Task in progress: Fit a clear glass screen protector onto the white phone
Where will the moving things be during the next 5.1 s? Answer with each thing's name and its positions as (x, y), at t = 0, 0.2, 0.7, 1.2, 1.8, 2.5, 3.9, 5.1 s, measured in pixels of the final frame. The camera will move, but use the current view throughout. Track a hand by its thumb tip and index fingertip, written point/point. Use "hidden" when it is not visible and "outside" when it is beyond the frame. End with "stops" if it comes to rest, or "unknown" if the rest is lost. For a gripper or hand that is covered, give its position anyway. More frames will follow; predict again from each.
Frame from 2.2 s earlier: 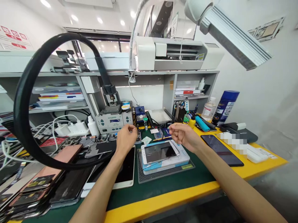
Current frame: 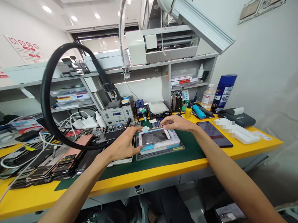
right hand: (163, 128)/(160, 126) (164, 133)/(158, 126) (168, 143)/(156, 127) (169, 141)/(156, 127) (167, 140)/(159, 128) (167, 140)/(158, 128) (164, 125)/(161, 122) (173, 107)/(175, 114)

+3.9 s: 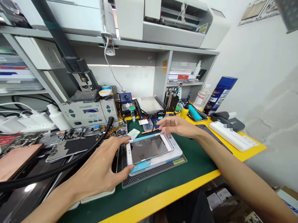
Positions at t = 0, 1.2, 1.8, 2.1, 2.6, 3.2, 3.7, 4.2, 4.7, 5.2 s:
small white folded wipe: hidden hidden hidden hidden hidden (155, 132) (161, 130) (164, 132) (165, 134) (165, 134)
left hand: (129, 163)/(129, 140) (129, 167)/(131, 143) (115, 148)/(118, 141) (139, 127)/(137, 125) unknown
right hand: (162, 131)/(157, 126) (174, 107)/(175, 116) (173, 111)/(176, 120) (173, 112)/(178, 122) (172, 114)/(178, 122) (158, 129)/(156, 133) (162, 128)/(172, 132) (165, 129)/(175, 132) (167, 132)/(176, 133) (167, 132)/(175, 135)

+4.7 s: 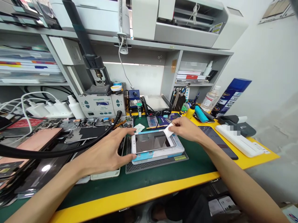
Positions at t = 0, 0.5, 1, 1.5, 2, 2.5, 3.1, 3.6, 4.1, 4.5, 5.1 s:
small white folded wipe: (169, 131) (169, 131) (165, 132) (157, 132) (138, 137) (137, 138) (163, 134) (163, 135) (155, 139) (147, 143) (138, 144)
right hand: (171, 129)/(179, 130) (171, 129)/(178, 133) (166, 130)/(174, 134) (158, 130)/(167, 138) (139, 135)/(146, 143) (140, 137)/(146, 145) (164, 132)/(172, 140) (162, 134)/(175, 142) (153, 137)/(165, 145) (146, 141)/(157, 150) (137, 142)/(148, 152)

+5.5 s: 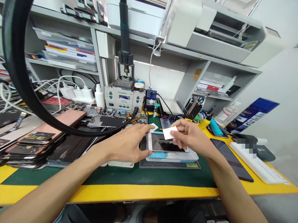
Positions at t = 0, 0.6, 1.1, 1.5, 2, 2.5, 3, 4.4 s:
small white folded wipe: (170, 133) (189, 140) (187, 142) (182, 143) (174, 142) (166, 142) (170, 127) (173, 128)
right hand: (169, 131)/(172, 131) (190, 141)/(187, 137) (188, 142)/(186, 139) (183, 143)/(182, 141) (173, 141)/(171, 140) (164, 142)/(163, 139) (174, 124)/(173, 131) (177, 126)/(178, 126)

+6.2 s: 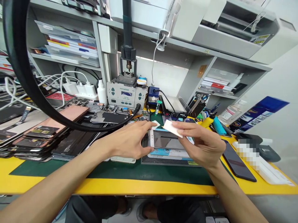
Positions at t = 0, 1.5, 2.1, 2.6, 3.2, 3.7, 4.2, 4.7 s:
small white folded wipe: (172, 128) (171, 132) (169, 132) (168, 134) (167, 134) (166, 131) (167, 130) (168, 131)
left hand: (152, 148)/(156, 127) (165, 140)/(166, 131) (165, 141)/(165, 131) (162, 138)/(162, 135) (159, 136)/(160, 135) (157, 131)/(161, 127) (156, 131)/(162, 125) (158, 131)/(164, 129)
right hand: (176, 137)/(179, 135) (174, 132)/(173, 133) (172, 132)/(177, 134) (171, 135)/(176, 138) (169, 138)/(175, 140) (174, 138)/(170, 138) (175, 136)/(169, 137) (176, 138)/(173, 136)

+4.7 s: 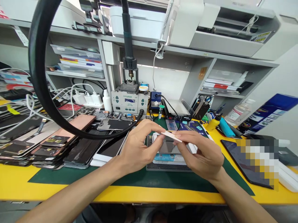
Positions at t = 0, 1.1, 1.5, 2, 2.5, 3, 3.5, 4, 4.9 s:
small white folded wipe: (171, 136) (180, 134) (179, 136) (180, 136) (176, 137) (165, 137) (169, 124) (177, 128) (164, 138)
left hand: (161, 136)/(166, 134) (156, 155)/(156, 132) (156, 153)/(158, 133) (156, 152)/(157, 132) (156, 154)/(159, 132) (156, 154)/(158, 131) (156, 154)/(157, 131) (159, 152)/(159, 131) (159, 154)/(160, 130)
right hand: (179, 143)/(175, 141) (179, 132)/(185, 141) (180, 133)/(188, 142) (179, 133)/(189, 141) (178, 133)/(184, 140) (168, 134)/(177, 142) (168, 122)/(176, 131) (176, 125)/(178, 125) (167, 136)/(164, 138)

